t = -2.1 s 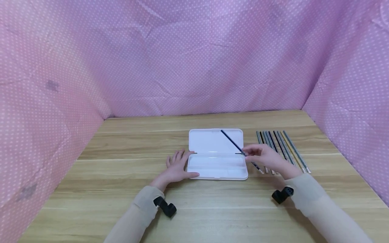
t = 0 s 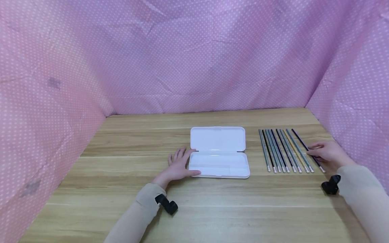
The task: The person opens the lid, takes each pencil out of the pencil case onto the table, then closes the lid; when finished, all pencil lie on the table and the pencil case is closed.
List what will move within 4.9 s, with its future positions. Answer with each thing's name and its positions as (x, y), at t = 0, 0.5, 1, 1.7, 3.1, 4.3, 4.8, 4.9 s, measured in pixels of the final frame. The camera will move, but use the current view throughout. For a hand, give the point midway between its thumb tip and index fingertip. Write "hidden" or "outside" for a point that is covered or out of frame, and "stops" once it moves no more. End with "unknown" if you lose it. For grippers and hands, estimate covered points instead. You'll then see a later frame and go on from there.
right hand: (310, 151) (306, 152) (305, 150) (304, 146) (227, 131) (224, 136) (222, 143) (223, 145)

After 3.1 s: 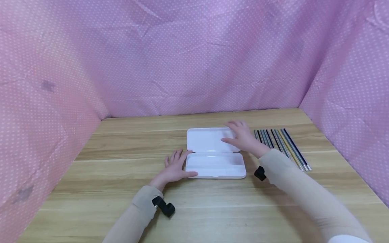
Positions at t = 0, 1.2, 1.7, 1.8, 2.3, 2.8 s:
white plastic pencil case: (215, 154) (215, 154) (214, 157) (214, 159) (214, 165) (215, 166)
right hand: (222, 132) (220, 136) (218, 144) (219, 146) (222, 167) (224, 181)

